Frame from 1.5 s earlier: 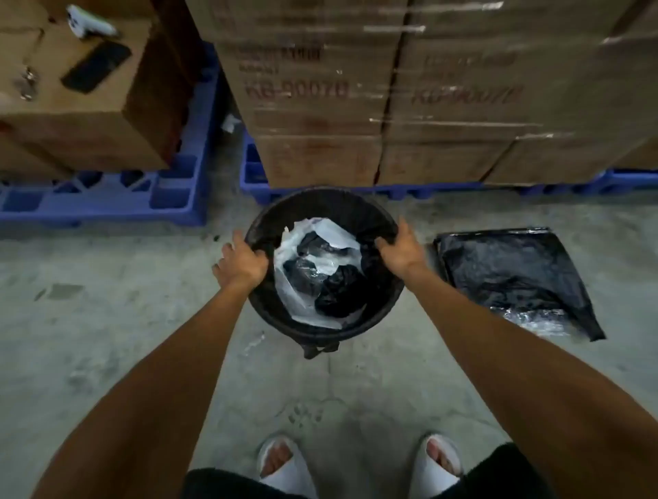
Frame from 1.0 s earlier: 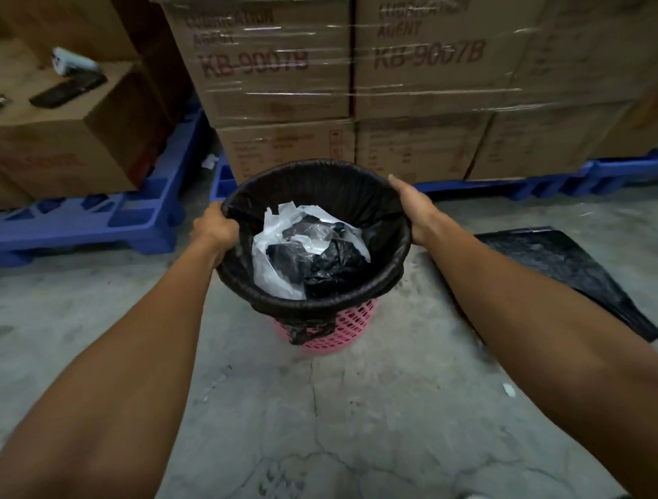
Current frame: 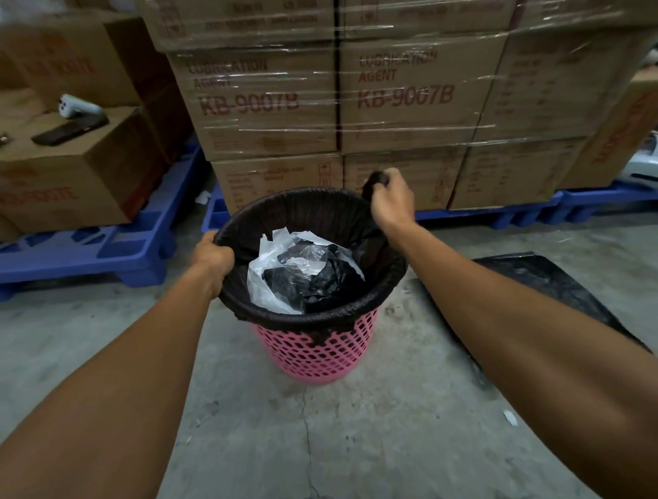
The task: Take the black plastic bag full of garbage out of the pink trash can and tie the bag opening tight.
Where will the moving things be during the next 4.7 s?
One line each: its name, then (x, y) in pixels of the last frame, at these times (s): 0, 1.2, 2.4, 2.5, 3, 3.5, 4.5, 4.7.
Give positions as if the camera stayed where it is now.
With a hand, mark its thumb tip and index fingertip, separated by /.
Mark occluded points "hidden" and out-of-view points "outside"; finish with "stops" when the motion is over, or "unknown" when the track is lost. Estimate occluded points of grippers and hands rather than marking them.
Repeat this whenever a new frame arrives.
full black garbage bag: (313, 265) (309, 267) (319, 270) (321, 271) (328, 274) (318, 271) (319, 267) (321, 266)
left hand: (228, 259)/(229, 235) (226, 250)/(243, 274) (290, 147)/(295, 144) (301, 159)/(306, 155) (295, 142)/(291, 143) (325, 153)/(321, 155) (304, 133)/(307, 135) (311, 128)/(312, 133)
right hand: (380, 185)/(372, 181) (362, 221)/(375, 205) (348, 227)/(355, 203) (333, 242)/(347, 218) (364, 223)/(356, 216) (353, 302)/(362, 278) (308, 197)/(313, 200) (304, 200)/(301, 210)

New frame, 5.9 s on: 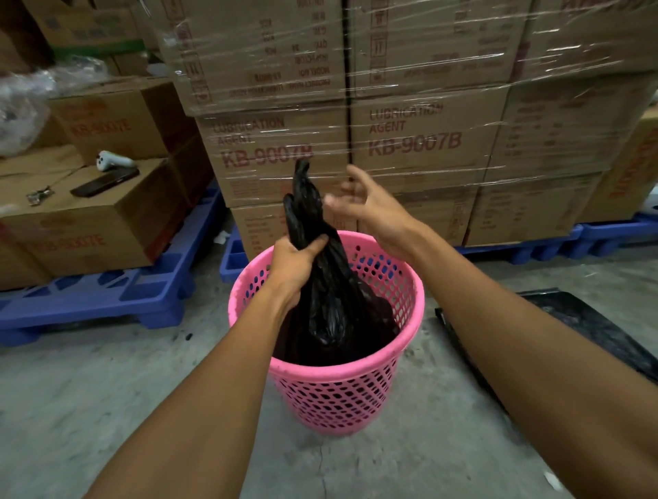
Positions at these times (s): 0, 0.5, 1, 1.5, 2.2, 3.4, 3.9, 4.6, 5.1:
full black garbage bag: (331, 309) (330, 312) (333, 310) (337, 318) (336, 319) stops
left hand: (327, 239)/(327, 236) (283, 195)/(288, 197) (350, 245)/(317, 202) (293, 238)/(305, 255) (328, 250)/(329, 258) (323, 242)/(331, 243) (314, 236)/(318, 251) (318, 233)/(321, 243) (314, 232)/(315, 246)
right hand: (324, 205)/(343, 176) (346, 225)/(341, 235) (324, 245)/(320, 248) (368, 225)/(361, 227) (335, 253)/(322, 254) (329, 258)/(337, 262) (338, 274)/(328, 267) (336, 279)/(329, 254) (345, 230)/(343, 240)

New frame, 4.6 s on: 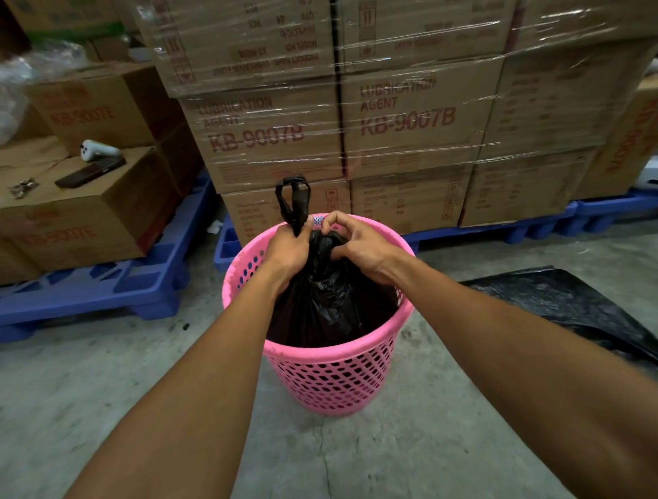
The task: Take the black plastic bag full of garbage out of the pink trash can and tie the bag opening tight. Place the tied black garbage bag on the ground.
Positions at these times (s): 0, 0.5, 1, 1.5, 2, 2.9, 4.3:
full black garbage bag: (329, 302) (328, 304) (330, 304) (327, 307) (336, 305) (306, 250) (145, 361)
pink mesh trash can: (324, 321) (324, 321) (324, 321) (324, 321) (324, 321) (334, 321) (328, 304)
left hand: (311, 215)/(315, 225) (307, 214)/(309, 229) (252, 267)/(255, 276) (330, 197)/(325, 196) (320, 260)/(317, 258) (223, 194)/(219, 186) (241, 271)/(230, 251)
right hand: (331, 261)/(323, 236) (338, 211)/(337, 221) (335, 231)/(360, 255) (321, 207)/(315, 227) (323, 202)/(316, 223) (399, 260)/(396, 224) (415, 275)/(415, 244)

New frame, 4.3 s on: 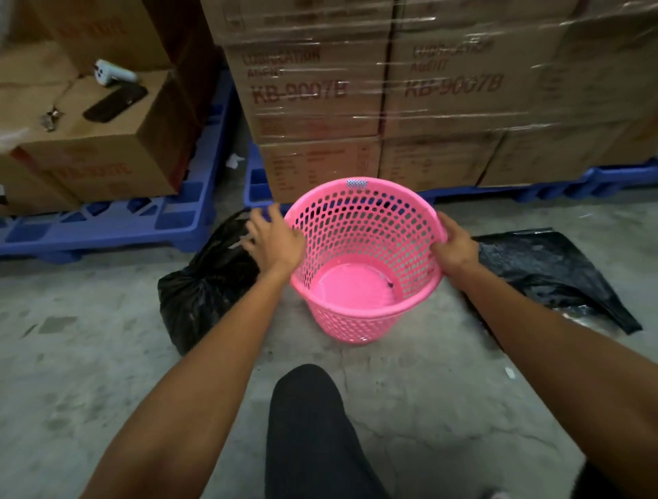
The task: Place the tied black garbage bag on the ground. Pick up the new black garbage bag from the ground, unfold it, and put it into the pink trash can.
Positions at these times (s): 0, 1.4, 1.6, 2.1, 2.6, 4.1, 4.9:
pink mesh trash can: (360, 262) (374, 272) stops
new black garbage bag: (545, 273) (505, 200) (496, 146) (457, 143) (378, 221) (371, 256) (388, 256)
left hand: (291, 233)/(279, 213) (480, 247)/(435, 196) (485, 140)/(431, 73) (367, 89)/(374, 104) (330, 258)/(344, 263) (300, 201)/(283, 192) (378, 234)/(379, 219)
right hand: (438, 245)/(440, 217) (527, 138)/(515, 153) (530, 105)/(541, 122) (510, 80)/(491, 101) (425, 199)/(419, 166) (432, 244)/(429, 238) (409, 189)/(408, 187)

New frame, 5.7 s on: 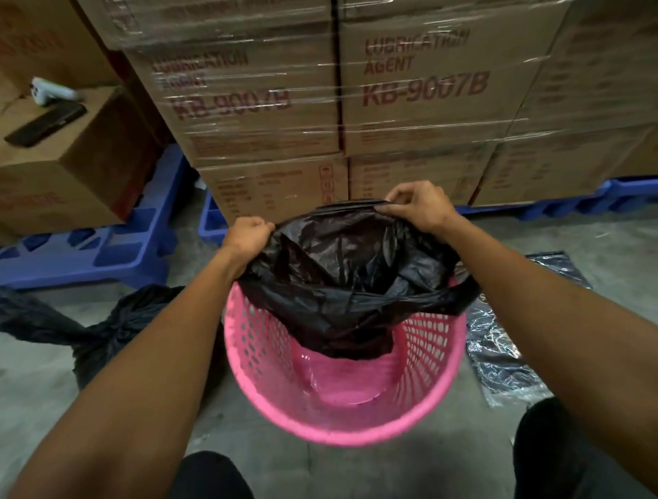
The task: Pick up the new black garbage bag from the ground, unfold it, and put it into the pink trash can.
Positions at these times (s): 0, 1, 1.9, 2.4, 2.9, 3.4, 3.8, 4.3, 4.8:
pink mesh trash can: (344, 334) (341, 318) (339, 312) (342, 308) (341, 316) (338, 299) (321, 291) (305, 293) (324, 327)
new black garbage bag: (350, 278) (331, 274) (322, 269) (340, 267) (337, 268) (336, 278) (314, 263) (302, 263) (323, 308)
left hand: (270, 225)/(275, 235) (264, 268)/(270, 264) (262, 276)/(256, 270) (259, 271)/(258, 269) (388, 335)/(374, 320) (372, 373)/(370, 385) (266, 362)/(277, 349) (210, 267)/(224, 268) (207, 259)/(237, 274)
right hand: (376, 209)/(388, 212) (388, 249)/(397, 221) (359, 277)/(371, 290) (446, 264)/(446, 266) (441, 261)/(435, 261) (446, 261)/(432, 267) (413, 278)/(412, 269) (407, 240)/(387, 250) (408, 272)/(408, 262)

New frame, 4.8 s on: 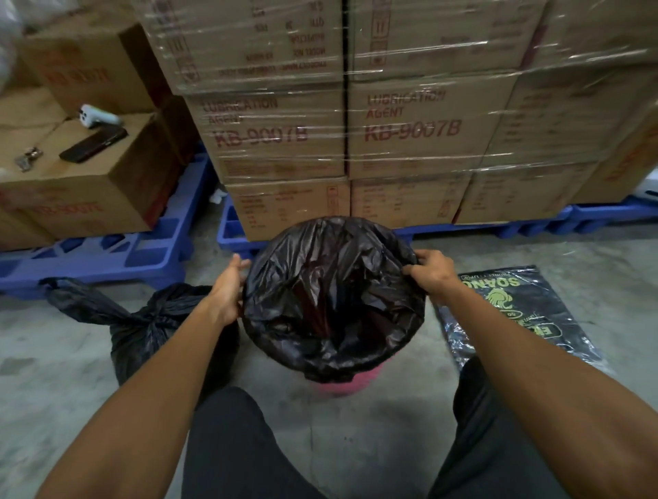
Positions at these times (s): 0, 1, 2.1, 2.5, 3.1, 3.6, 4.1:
pink mesh trash can: (335, 309) (357, 313) (375, 316) (365, 317) (354, 310) (358, 298) (358, 303)
new black garbage bag: (333, 296) (354, 310) (374, 313) (364, 314) (354, 305) (358, 286) (357, 281)
left hand: (241, 252)/(263, 267) (295, 275)/(297, 234) (341, 365)/(335, 343) (353, 360)/(342, 357) (287, 263)/(283, 237) (288, 262)/(288, 238) (294, 255)/(285, 237)
right hand: (403, 268)/(404, 261) (345, 325)/(343, 296) (359, 328)/(361, 329) (350, 307)/(348, 305) (398, 240)/(404, 238) (421, 237)/(428, 237) (414, 247)/(428, 248)

